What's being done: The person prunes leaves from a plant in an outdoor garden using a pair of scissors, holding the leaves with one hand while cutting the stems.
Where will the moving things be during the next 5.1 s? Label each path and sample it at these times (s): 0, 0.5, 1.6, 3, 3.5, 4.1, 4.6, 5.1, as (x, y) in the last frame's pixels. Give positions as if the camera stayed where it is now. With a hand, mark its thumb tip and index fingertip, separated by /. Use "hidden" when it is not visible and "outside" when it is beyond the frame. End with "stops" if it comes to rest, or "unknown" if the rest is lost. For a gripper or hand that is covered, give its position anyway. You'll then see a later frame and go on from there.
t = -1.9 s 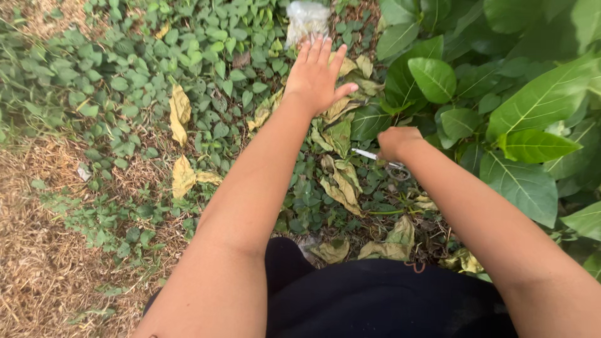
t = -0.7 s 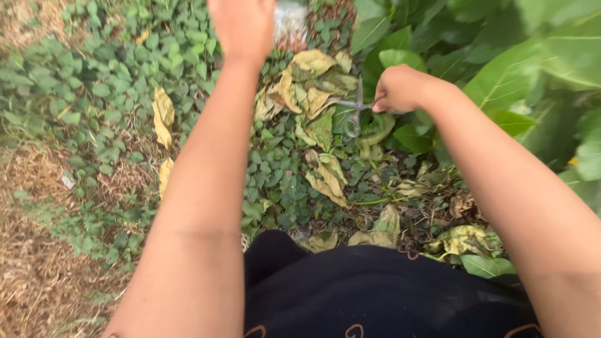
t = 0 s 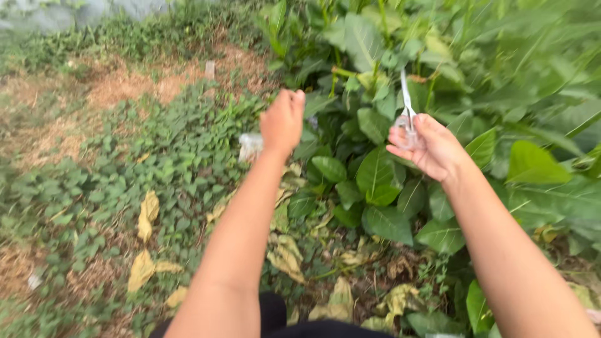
metal scissors: (408, 113) (445, 114) (381, 177) (384, 163) (385, 156) (382, 156) (391, 156) (407, 163)
left hand: (300, 94)/(295, 100) (379, 132)/(372, 130) (343, 147)/(331, 132) (349, 122)/(338, 120) (368, 115)/(358, 112) (364, 109)/(352, 111) (354, 138)/(346, 123) (358, 136)/(348, 131)
right hand: (419, 115)/(408, 120) (440, 122)/(440, 118) (383, 190)/(385, 187) (384, 170)/(395, 159) (387, 172)/(399, 160) (387, 173)/(399, 153) (396, 173)/(406, 156) (416, 178)/(415, 169)

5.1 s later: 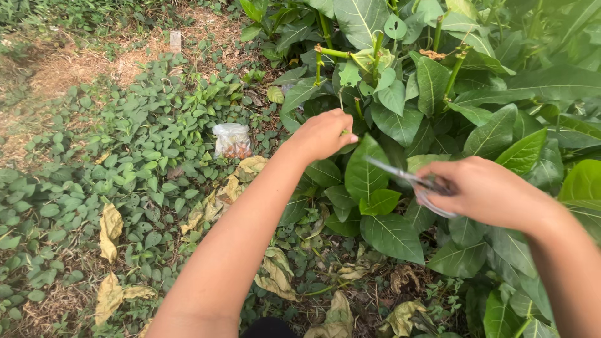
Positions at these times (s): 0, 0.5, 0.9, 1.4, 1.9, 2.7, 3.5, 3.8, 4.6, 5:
metal scissors: (409, 177) (367, 188) (373, 175) (374, 167) (369, 168) (369, 167) (371, 168) (370, 169) (461, 145) (546, 142)
small dark green leaf: hidden (340, 137) (331, 142) (336, 143) (336, 143) (335, 143) (333, 144) (329, 144) (268, 180) (238, 197)
left hand: (355, 140)/(344, 133) (346, 111)/(334, 110) (337, 115)/(326, 112) (344, 116)/(331, 115) (343, 114)/(331, 115) (341, 114)/(329, 115) (342, 115)/(332, 117) (341, 120)/(328, 113) (332, 92)/(329, 77) (458, 154)/(445, 132)
right hand: (418, 197)/(419, 184) (364, 200)/(365, 193) (375, 180)/(367, 182) (375, 173)/(367, 173) (372, 174)/(364, 174) (370, 173)/(363, 172) (371, 175)/(364, 173) (372, 175)/(367, 176) (464, 179)/(471, 154) (552, 173)/(543, 149)

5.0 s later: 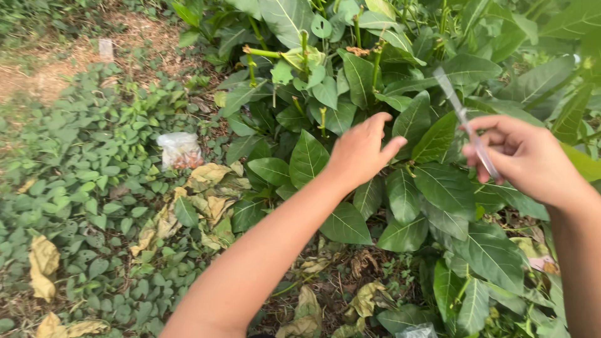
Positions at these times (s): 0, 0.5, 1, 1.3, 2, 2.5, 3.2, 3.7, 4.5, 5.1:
metal scissors: (466, 125) (417, 143) (361, 183) (380, 179) (378, 188) (378, 187) (378, 188) (395, 179) (467, 133) (448, 158)
bright green pointed leaf: (435, 139) (435, 139) (435, 139) (435, 139) (435, 139) (435, 139) (435, 139) (435, 139) (435, 139) (409, 124)
left hand: (396, 142)/(383, 122) (375, 147)/(366, 142) (346, 163)/(337, 158) (333, 161)/(323, 158) (335, 164)/(324, 155) (335, 165)/(323, 155) (335, 165)/(323, 154) (335, 161)/(326, 160) (395, 224)/(401, 222) (382, 174)/(396, 164)
right hand: (473, 151)/(464, 131) (412, 163)/(410, 148) (364, 203)/(361, 182) (392, 202)/(386, 186) (389, 206)/(390, 187) (391, 205)/(392, 185) (392, 206)/(395, 187) (404, 200)/(407, 185) (464, 160)/(469, 138) (448, 176)/(445, 160)

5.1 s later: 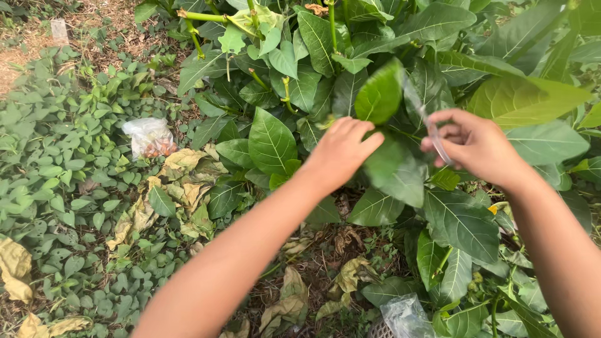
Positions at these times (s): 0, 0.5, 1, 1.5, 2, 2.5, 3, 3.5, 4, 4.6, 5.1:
metal scissors: (430, 127) (408, 154) (387, 145) (379, 144) (378, 144) (380, 141) (381, 144) (378, 146) (378, 153) (379, 163) (371, 161)
bright green pointed leaf: (379, 93) (373, 121) (331, 86) (335, 87) (338, 88) (327, 83) (324, 82) (324, 82) (322, 82) stops
left hand: (362, 149)/(376, 137) (327, 159)/(346, 154) (310, 154)/(334, 150) (314, 153)/(335, 150) (313, 154)/(336, 151) (313, 153)/(334, 150) (314, 152)/(335, 148) (314, 152)/(336, 149) (314, 152)/(333, 150) (314, 153)/(326, 153) (313, 154)/(327, 153)
right hand: (431, 146)/(427, 129) (421, 174)/(416, 155) (398, 166)/(395, 143) (387, 164)/(385, 141) (386, 164)/(383, 140) (389, 159)/(389, 141) (394, 163)/(394, 140) (389, 164)/(390, 145) (382, 171)/(385, 157) (386, 162)/(378, 172) (378, 161)/(369, 170)

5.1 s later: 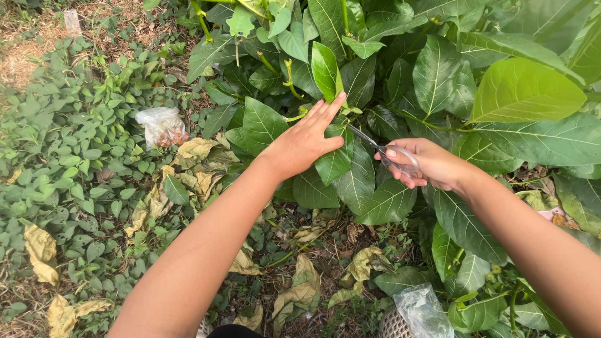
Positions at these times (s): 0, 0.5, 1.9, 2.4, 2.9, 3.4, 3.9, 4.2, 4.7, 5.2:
metal scissors: (381, 150) (402, 127) (493, 80) (418, 121) (386, 114) (374, 116) (376, 119) (379, 119) stops
large yellow-green leaf on a stem: (524, 92) (524, 92) (408, 67) (306, 45) (290, 48) (282, 56) (289, 56) (281, 58) (284, 47) (288, 41)
broad green leaf: hidden hidden (447, 109) (248, 64) (240, 76) (241, 80) (244, 79) (241, 80) (249, 70) (253, 70)
bright green pointed leaf: (326, 70) (336, 69) hidden (305, 222) stops
left hand: (320, 144)/(334, 143) (332, 100)/(331, 84) (394, 122)/(397, 98) (333, 77)/(334, 74) (322, 85)/(320, 85) (320, 89)/(318, 90) (322, 90)/(320, 91) (319, 87)/(319, 88) (325, 74)/(326, 83) (328, 74)/(327, 76)
right hand: (388, 151)/(379, 159) (412, 136)/(401, 138) (502, 75)/(483, 74) (428, 149)/(432, 119) (398, 142)/(401, 110) (389, 140)/(389, 111) (388, 138)/(394, 118) (387, 147)/(397, 120) (390, 145)/(393, 118) (392, 144)/(395, 115)

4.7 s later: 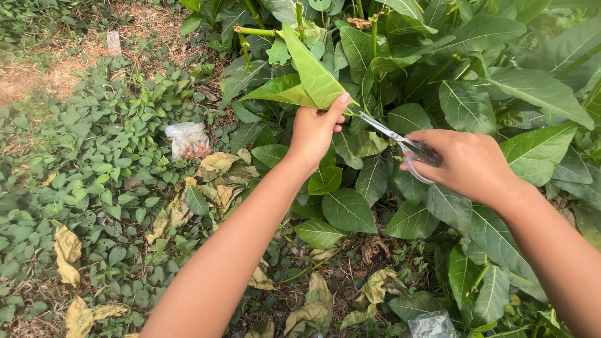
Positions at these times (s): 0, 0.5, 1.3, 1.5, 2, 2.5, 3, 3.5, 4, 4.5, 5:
metal scissors: (399, 140) (400, 139) (399, 144) (401, 146) (406, 146) (408, 144) (431, 139) (433, 144) stops
large yellow-green leaf on a stem: (314, 72) (318, 68) (344, 73) (351, 61) (353, 64) (346, 75) (361, 60) (386, 56) (392, 61) (392, 60) (402, 54)
broad green leaf: (277, 91) (281, 91) (326, 290) stops
left hand: (346, 98)/(346, 106) (350, 98)/(348, 99) (368, 114)/(357, 101) (377, 112)/(367, 104) (376, 114)/(354, 106) (375, 117)/(352, 110) (376, 117)/(354, 111) (383, 124)/(360, 115) (384, 128)/(361, 119) stops
right hand: (405, 167)/(410, 141) (408, 166)/(411, 138) (401, 168)/(396, 158) (404, 162)/(394, 159) (405, 175)/(411, 155) (412, 175)/(420, 151) (439, 170)/(445, 143) (442, 177)/(452, 147) (436, 177)/(448, 147) (439, 177)/(451, 148) (444, 174)/(454, 148)

